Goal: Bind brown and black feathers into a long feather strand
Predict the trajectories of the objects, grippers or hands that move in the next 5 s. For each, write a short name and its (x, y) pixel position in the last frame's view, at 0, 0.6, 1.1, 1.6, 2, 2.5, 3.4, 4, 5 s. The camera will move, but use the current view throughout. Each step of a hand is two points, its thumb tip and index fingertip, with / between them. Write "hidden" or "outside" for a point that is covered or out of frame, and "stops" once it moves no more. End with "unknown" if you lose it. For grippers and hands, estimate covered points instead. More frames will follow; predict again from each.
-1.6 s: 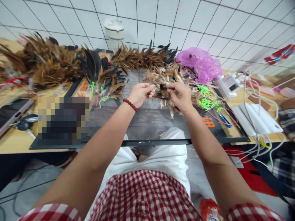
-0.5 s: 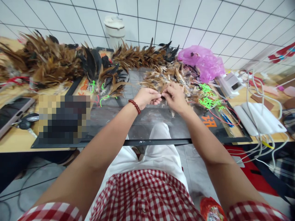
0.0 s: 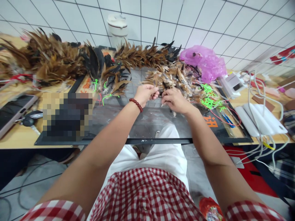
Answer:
small bunch of brown feathers: (156, 84) (161, 91) (159, 83) (162, 90) (158, 83) (162, 86) (156, 82) (156, 81) (165, 86)
left hand: (161, 89)/(158, 91) (164, 97)/(163, 98) (162, 88)/(159, 91) (168, 96)/(166, 98) (162, 87)/(160, 89) (164, 93)/(163, 95) (160, 87)/(158, 91) (161, 88)/(158, 90) (169, 92)/(167, 94)
right hand: (166, 103)/(162, 105) (166, 95)/(163, 97) (172, 89)/(170, 89) (164, 91)/(166, 95) (170, 102)/(164, 102) (169, 93)/(164, 93) (168, 97)/(164, 96) (169, 86)/(168, 88) (168, 87)/(168, 90)

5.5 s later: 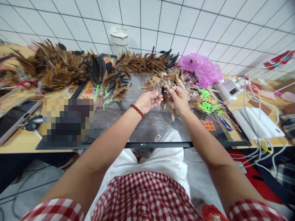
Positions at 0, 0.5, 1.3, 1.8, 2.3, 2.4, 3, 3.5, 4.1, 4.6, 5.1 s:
small bunch of brown feathers: (156, 86) (161, 92) (152, 85) (159, 90) (155, 86) (155, 86) (160, 94) (154, 86) (159, 94) (155, 86) (154, 86)
left hand: (160, 93)/(159, 94) (164, 98)/(163, 100) (156, 88)/(155, 91) (163, 96)/(162, 99) (159, 91)/(157, 95) (160, 92)/(158, 96) (161, 101)/(160, 104) (157, 94)/(157, 96) (163, 100)/(162, 103) (157, 92)/(158, 95) (156, 92)/(157, 95)
right hand: (168, 89)/(169, 93) (165, 96)/(164, 98) (164, 99)/(163, 100) (163, 94)/(167, 93) (161, 110)/(160, 110) (161, 107)/(160, 109) (165, 97)/(164, 98) (166, 105)/(164, 106) (163, 99)/(161, 100) (178, 91)/(175, 91) (169, 96)/(166, 97)

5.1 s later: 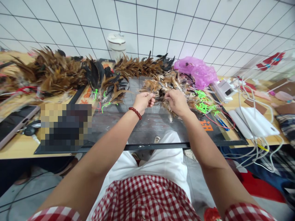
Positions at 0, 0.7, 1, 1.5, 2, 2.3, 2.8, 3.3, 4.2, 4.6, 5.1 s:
small bunch of brown feathers: (152, 88) (153, 90) (152, 90) (153, 89) (154, 90) (157, 91) (154, 89) (157, 92) (153, 89) (157, 91) (158, 91)
left hand: (154, 94)/(155, 97) (154, 96)/(156, 98) (154, 96)/(155, 99) (155, 96)/(155, 99) (157, 96)/(157, 99) (159, 98)/(159, 101) (157, 94)/(156, 97) (160, 99)/(160, 101) (155, 95)/(156, 98) (160, 97)/(160, 100) (161, 96)/(160, 100)
right hand: (167, 98)/(163, 99) (166, 108)/(158, 107) (167, 109)/(161, 109) (163, 102)/(162, 103) (166, 99)/(164, 102) (162, 100)/(160, 100) (165, 97)/(163, 99) (172, 92)/(168, 93) (166, 93)/(166, 96) (166, 91)/(168, 93) (162, 96)/(164, 99)

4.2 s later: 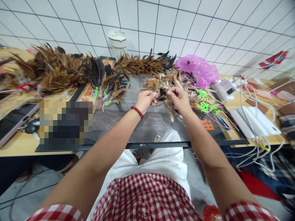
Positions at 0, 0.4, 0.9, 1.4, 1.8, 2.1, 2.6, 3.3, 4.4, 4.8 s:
small bunch of brown feathers: (154, 88) (159, 89) (159, 90) (160, 91) (160, 91) (157, 89) (156, 88) (159, 94) (153, 87) (157, 90)
left hand: (157, 94)/(157, 97) (162, 95)/(161, 99) (163, 95)/(162, 98) (163, 97)/(162, 101) (164, 98)/(163, 102) (160, 94)/(160, 97) (159, 95)/(158, 98) (160, 99)/(159, 103) (155, 93)/(157, 95) (160, 96)/(160, 98)
right hand: (168, 92)/(167, 95) (168, 90)/(169, 92) (163, 95)/(165, 98) (164, 94)/(167, 97) (162, 96)/(165, 99) (165, 100)/(161, 97) (169, 93)/(166, 94) (164, 99)/(164, 100) (165, 98)/(163, 100) (165, 93)/(168, 93)

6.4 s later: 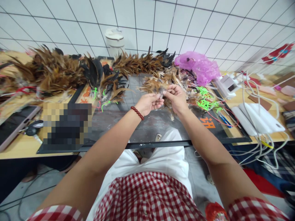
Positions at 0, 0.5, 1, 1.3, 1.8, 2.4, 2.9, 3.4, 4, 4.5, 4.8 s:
small bunch of brown feathers: (159, 90) (149, 84) (153, 86) (151, 85) (153, 86) (158, 88) (159, 90) (157, 94) (161, 95) (160, 98) (159, 95)
left hand: (162, 95)/(161, 98) (156, 88)/(154, 92) (157, 91)/(157, 94) (156, 90)/(155, 93) (158, 89)/(157, 91) (162, 93)/(161, 97) (162, 94)/(161, 98) (161, 97)/(159, 101) (162, 88)/(160, 89) (163, 89)/(162, 95) (160, 88)/(160, 94)
right hand: (162, 91)/(168, 89) (160, 106)/(159, 104) (163, 91)/(166, 93) (165, 90)/(166, 92) (163, 93)/(166, 94) (157, 101)/(161, 102) (159, 94)/(163, 96) (162, 97)/(156, 90) (161, 93)/(160, 99) (156, 100)/(161, 106) (162, 96)/(159, 84)

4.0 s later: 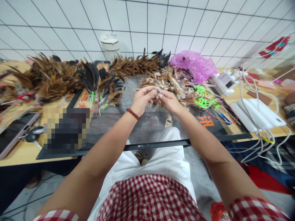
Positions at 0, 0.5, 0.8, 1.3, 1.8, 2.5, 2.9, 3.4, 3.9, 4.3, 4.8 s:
small bunch of brown feathers: (157, 96) (156, 99) (155, 95) (155, 97) (156, 96) (159, 96) (159, 96) (147, 95) (151, 98) stops
left hand: (157, 89)/(156, 90) (158, 89)/(158, 95) (156, 88)/(156, 95) (157, 93)/(156, 99) (158, 93)/(156, 99) (163, 94)/(159, 102) (162, 95)/(159, 100) (148, 86)/(148, 92) (155, 91)/(153, 94) (153, 88)/(152, 93) (156, 89)/(153, 95)
right hand: (157, 94)/(157, 99) (153, 101)/(158, 106) (158, 97)/(155, 84) (161, 103)/(150, 90) (159, 98)/(151, 90) (160, 95)/(159, 98) (158, 92)/(160, 97) (159, 101)/(153, 97) (158, 98)/(153, 99) (157, 93)/(157, 90) (156, 97)/(157, 97)

